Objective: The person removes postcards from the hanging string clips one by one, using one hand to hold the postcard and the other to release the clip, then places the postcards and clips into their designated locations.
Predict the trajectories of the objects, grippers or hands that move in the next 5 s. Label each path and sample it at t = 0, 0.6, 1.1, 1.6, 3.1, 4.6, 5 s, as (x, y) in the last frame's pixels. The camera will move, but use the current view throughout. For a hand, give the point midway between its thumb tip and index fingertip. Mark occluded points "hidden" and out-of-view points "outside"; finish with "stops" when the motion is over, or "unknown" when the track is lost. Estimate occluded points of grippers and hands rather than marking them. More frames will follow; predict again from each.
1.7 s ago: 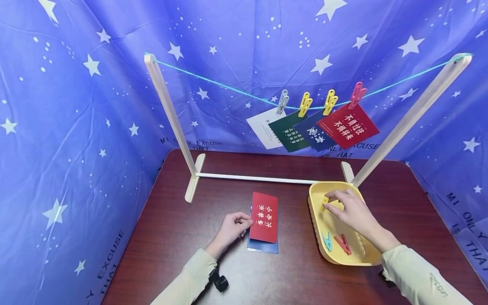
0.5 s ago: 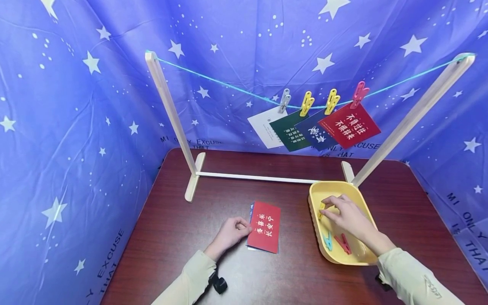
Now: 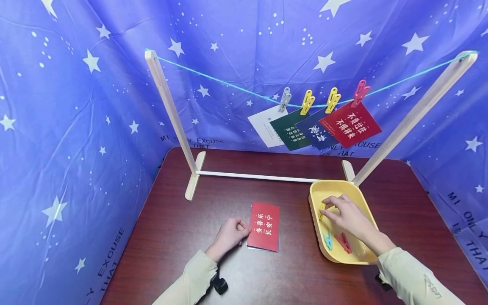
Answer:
yellow clip: (322, 211) (324, 218) (323, 219) stops
left hand: (255, 231) (256, 232) (256, 233) (256, 232) (254, 232) (262, 174) (255, 152)
right hand: (329, 209) (330, 212) (329, 213) (328, 213) (333, 211) (315, 163) (313, 129)

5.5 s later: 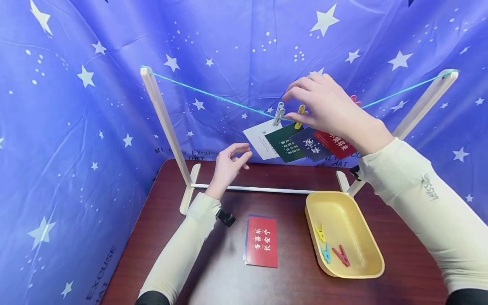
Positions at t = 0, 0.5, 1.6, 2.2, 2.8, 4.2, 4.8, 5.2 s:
white postcard: (261, 139) (261, 139) (261, 143) (261, 143) (262, 146) (253, 156) (257, 161) (257, 164)
gray clip: (279, 114) (278, 114) (278, 117) (279, 117) (280, 114) (285, 115) (291, 129) (293, 140)
left hand: (257, 149) (263, 147) (261, 151) (259, 153) (259, 156) (247, 165) (251, 170) (249, 172)
right hand: (294, 108) (284, 107) (289, 111) (290, 111) (292, 106) (299, 110) (304, 126) (307, 136)

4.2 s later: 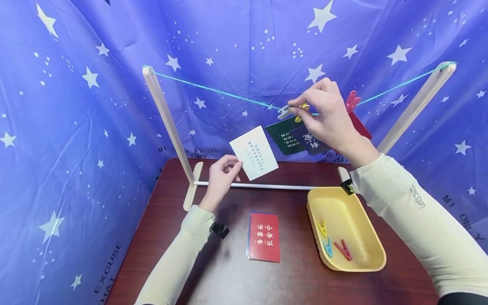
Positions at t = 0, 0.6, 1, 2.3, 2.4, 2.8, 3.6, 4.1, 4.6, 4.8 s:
white postcard: (254, 152) (258, 158) (257, 160) (263, 181) (263, 182) (263, 188) (266, 199) (265, 207) (264, 214) (264, 217)
gray clip: (284, 112) (291, 125) (293, 136) (304, 161) (306, 163) (309, 169) (314, 180) (319, 190) (321, 199) (321, 203)
left hand: (247, 162) (252, 166) (250, 169) (255, 188) (255, 190) (256, 194) (257, 202) (257, 208) (256, 214) (257, 216)
right hand: (297, 106) (302, 121) (306, 132) (316, 160) (317, 161) (320, 169) (325, 180) (327, 190) (328, 198) (328, 199)

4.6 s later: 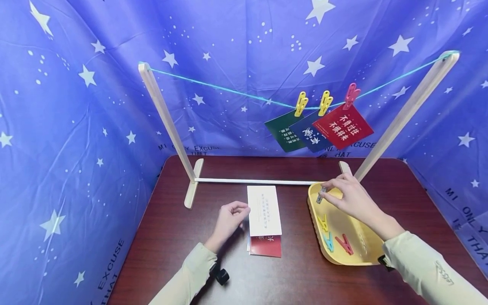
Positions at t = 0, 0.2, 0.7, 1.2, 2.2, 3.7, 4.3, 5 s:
white postcard: (264, 210) (265, 214) (265, 221) (266, 226) (265, 230) stops
gray clip: (321, 195) (322, 198) (324, 203) (329, 206) (333, 218) (335, 223) stops
left hand: (256, 210) (257, 213) (258, 219) (260, 223) (257, 227) (253, 225) (253, 223) (255, 214)
right hand: (328, 193) (328, 194) (331, 199) (334, 202) (339, 213) stops

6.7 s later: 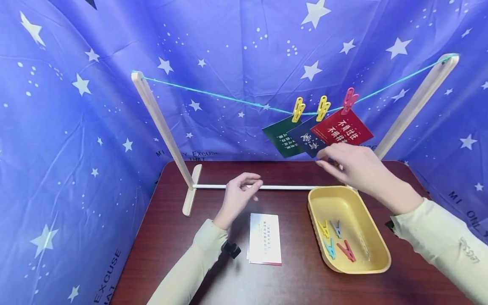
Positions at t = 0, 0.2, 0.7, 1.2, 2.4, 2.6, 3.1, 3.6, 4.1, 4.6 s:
dark green postcard: (284, 138) (284, 138) (284, 138) (284, 138) (285, 141) (285, 142) (283, 142) (278, 140) (270, 139) (262, 145)
left hand: (268, 180) (270, 171) (273, 154) (279, 146) (282, 150) (282, 150) (279, 150) (274, 151) (265, 151) (258, 156)
right hand: (325, 162) (324, 147) (319, 109) (305, 102) (309, 108) (310, 109) (310, 107) (311, 102) (315, 100) (318, 103)

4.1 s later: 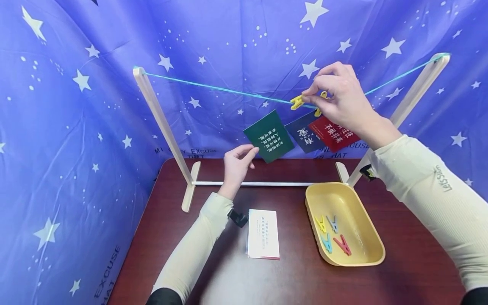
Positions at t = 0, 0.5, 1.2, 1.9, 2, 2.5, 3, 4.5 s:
dark green postcard: (269, 136) (262, 142) (264, 149) (264, 158) (264, 159) (264, 166) (264, 168) (263, 185)
yellow clip: (297, 103) (300, 104) (306, 120) (307, 140) (308, 141) (310, 154) (312, 162) (319, 177)
left hand: (264, 148) (257, 153) (258, 160) (259, 169) (259, 170) (258, 176) (259, 178) (255, 189)
right hand: (313, 98) (316, 100) (322, 117) (320, 137) (321, 140) (322, 153) (323, 161) (329, 176)

